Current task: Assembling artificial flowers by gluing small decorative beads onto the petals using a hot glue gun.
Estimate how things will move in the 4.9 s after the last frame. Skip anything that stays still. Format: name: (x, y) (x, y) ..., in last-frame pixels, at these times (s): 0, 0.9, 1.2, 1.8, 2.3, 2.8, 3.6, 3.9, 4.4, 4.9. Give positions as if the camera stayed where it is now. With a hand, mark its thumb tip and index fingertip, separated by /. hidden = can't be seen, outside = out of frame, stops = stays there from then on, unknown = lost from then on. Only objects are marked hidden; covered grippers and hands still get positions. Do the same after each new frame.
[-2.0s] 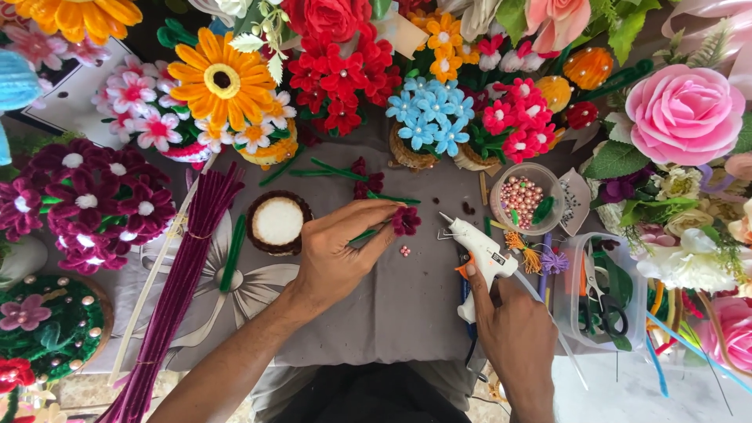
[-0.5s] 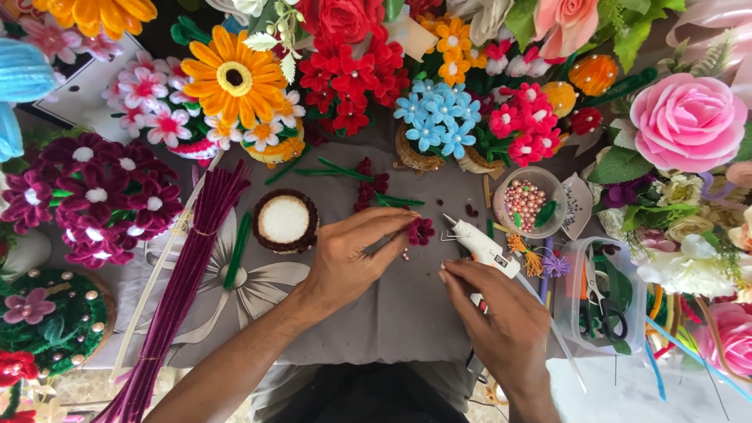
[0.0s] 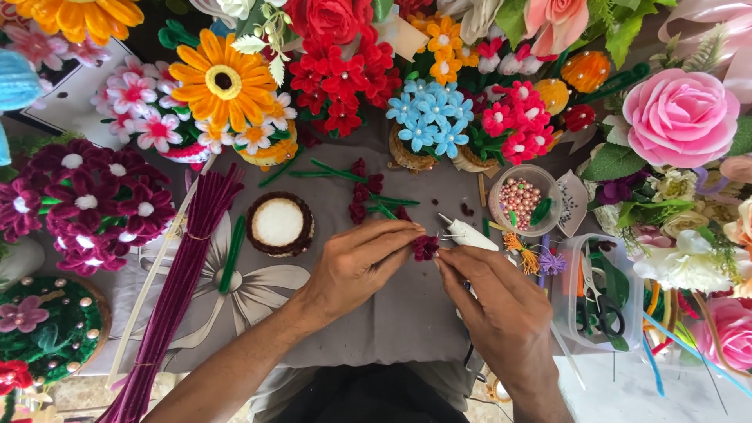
maroon pipe-cleaner flower: (425, 247) (407, 237) (402, 235) (399, 233) (405, 243) (418, 259) (423, 264) (421, 260) stops
small pink pearl bead: hidden hidden hidden hidden (438, 259) (428, 266) (424, 262) (422, 260) hidden hidden
left hand: (413, 247)/(420, 231) (419, 253)/(427, 246) (419, 250)/(425, 250) (420, 250)/(423, 254) (422, 259)/(429, 253) (415, 260)/(428, 241) (419, 262)/(428, 247) (417, 262)/(430, 244) stops
right hand: (440, 270)/(442, 256) (430, 257)/(433, 246) (427, 260)/(428, 246) (428, 259)/(428, 251) (441, 264)/(440, 258) (431, 276)/(432, 266) (429, 275)/(430, 269) (432, 277)/(432, 262) (424, 291)/(424, 269) (421, 286)/(423, 261)

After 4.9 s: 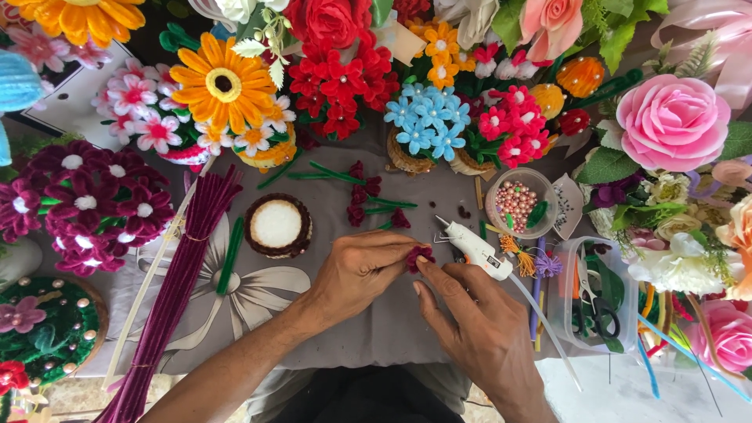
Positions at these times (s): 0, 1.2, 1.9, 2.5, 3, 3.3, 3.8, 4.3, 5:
maroon pipe-cleaner flower: (418, 257) (418, 256) (416, 254) (417, 255) (417, 254) (416, 253) (380, 217) (352, 172) (352, 171)
left hand: (416, 258)/(428, 249) (411, 257)/(425, 247) (409, 254)/(421, 246) (409, 255)/(423, 249) (409, 255)/(421, 242) (406, 253)/(419, 241) (368, 210)/(379, 194) (330, 186)/(343, 154) (385, 233)/(387, 220)
right hand: (419, 287)/(422, 262) (419, 286)/(422, 258) (424, 286)/(430, 259) (419, 285)/(421, 256) (425, 281)/(431, 261) (424, 282)/(432, 273) (421, 281)/(428, 272) (426, 307)/(438, 295) (466, 301)/(487, 313)

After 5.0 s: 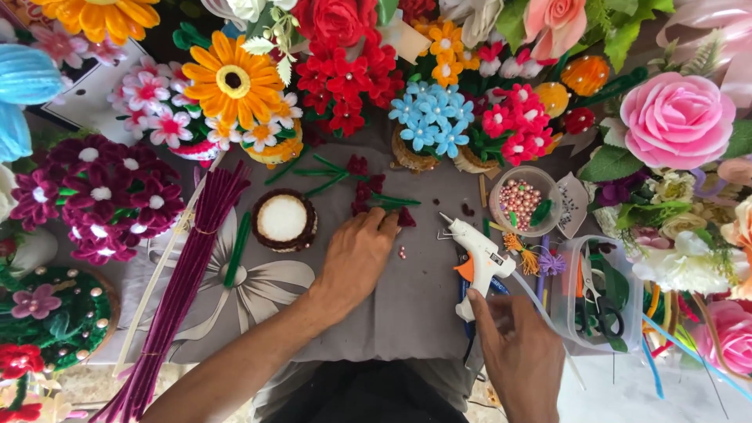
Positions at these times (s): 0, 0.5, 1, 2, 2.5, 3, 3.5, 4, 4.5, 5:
white hot glue gun: (482, 253) (482, 253) (482, 253) (482, 254) (517, 299) (524, 305) (471, 296) (459, 286) (459, 282) (454, 264)
left hand: (389, 230)/(391, 217) (393, 230)/(389, 227) (394, 229)/(393, 220) (404, 229)/(410, 209) (403, 233)/(409, 212) (403, 233)/(407, 209) (401, 238)/(409, 210) (395, 232)/(406, 208) (396, 230)/(406, 205) (391, 215)/(400, 190)
right hand: (468, 298)/(489, 310) (392, 208)/(389, 209) (517, 362)/(516, 371) (471, 288)/(474, 304) (483, 324)/(476, 323) (488, 317)/(489, 293) (451, 312)/(459, 286) (443, 303)/(458, 298) (442, 299)/(459, 292) (438, 285)/(455, 282)

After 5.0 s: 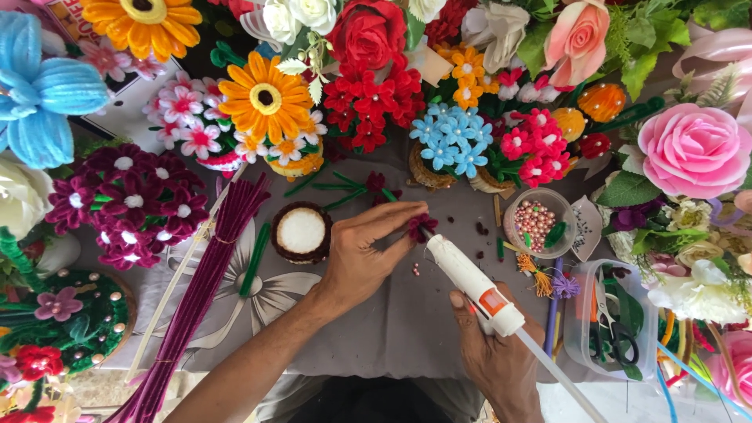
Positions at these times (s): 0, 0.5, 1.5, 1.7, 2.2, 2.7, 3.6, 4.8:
white hot glue gun: (474, 283) (469, 274) (469, 276) (470, 276) (479, 281) (539, 284) (506, 272) (481, 325)
maroon pipe-cleaner flower: (421, 227) (418, 220) (419, 221) (420, 222) (420, 221) (415, 218) (408, 218) (421, 195)
left hand: (411, 232)/(422, 208) (408, 226)/(418, 201) (411, 227)/(419, 203) (410, 228)/(419, 203) (410, 227)/(419, 203) (412, 225)/(414, 197) (409, 221)/(410, 199) (420, 203)/(422, 175)
right hand: (455, 303)/(472, 300) (452, 292)/(468, 279) (451, 294)/(466, 282) (452, 293)/(467, 282) (462, 301)/(475, 293) (524, 295)/(495, 296) (489, 280)/(508, 337) (424, 290)/(423, 283)

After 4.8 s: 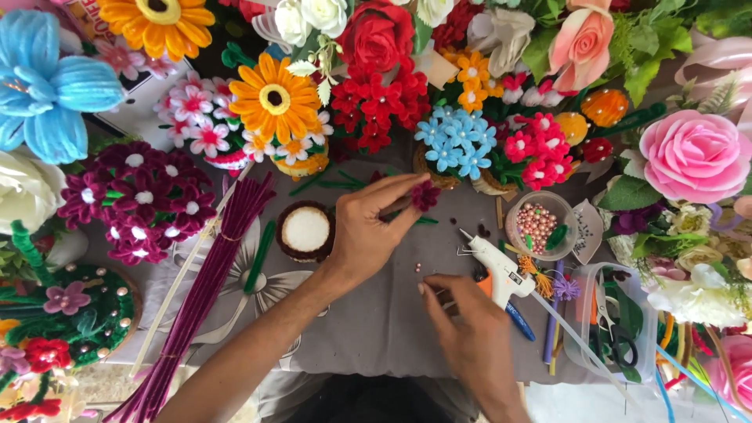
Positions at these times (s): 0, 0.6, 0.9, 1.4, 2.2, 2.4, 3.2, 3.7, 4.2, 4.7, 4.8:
maroon pipe-cleaner flower: (424, 195) (426, 212) (428, 215) (432, 217) (433, 218) (434, 218) (432, 217) (433, 218) (432, 217) (414, 201) (410, 198)
small pink pearl bead: (421, 286) (425, 257) (428, 243) (432, 218) (433, 218) hidden hidden hidden hidden hidden hidden
left hand: (423, 203)/(426, 176) (428, 216)/(434, 193) (432, 219)/(440, 199) (430, 221)/(438, 201) (427, 223)/(439, 201) (429, 223)/(438, 201) (428, 219)/(439, 201) (428, 218)/(440, 199) (429, 219)/(439, 201) (404, 204)/(415, 179) (397, 205)/(410, 177)
right hand: (425, 289)/(425, 283) (434, 218)/(436, 211) (436, 218)/(436, 209) (437, 242)/(441, 227) (438, 248)/(444, 224) (435, 249)/(441, 222) (440, 239)/(437, 222) (436, 242)/(433, 224) (439, 243)/(437, 225) (452, 249)/(460, 224) (445, 267)/(447, 244)

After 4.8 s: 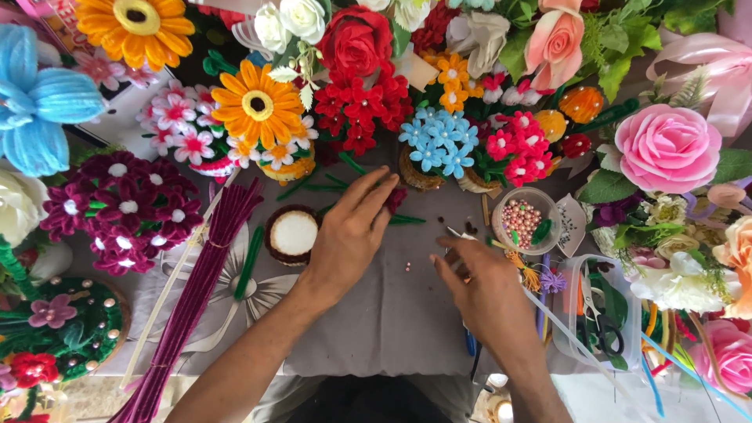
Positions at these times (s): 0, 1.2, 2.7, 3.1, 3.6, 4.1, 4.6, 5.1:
white hot glue gun: (468, 240) (468, 240) (468, 240) (468, 240) (487, 268) (518, 291) (522, 290) (464, 277)
maroon pipe-cleaner flower: (396, 197) (386, 194) (380, 192) stops
maroon pipe-cleaner flower: hidden hidden (440, 254) (423, 242) (419, 233) (416, 227) (412, 221) (412, 219)
green pipe-cleaner stem: (405, 220) (389, 225) (390, 296) stops
left hand: (384, 205)/(394, 177) (383, 198)/(387, 183) (437, 273)/(447, 253) (426, 255)/(432, 237) (421, 242)/(422, 218) (417, 237)/(417, 211) (411, 229)/(411, 206) (409, 227)/(410, 205)
right hand: (433, 264)/(434, 242) (419, 238)/(412, 228) (434, 276)/(431, 267) (446, 283)/(458, 271) (470, 299)/(481, 328) (491, 316)/(495, 305) (491, 303)/(479, 291) (450, 294)/(453, 277)

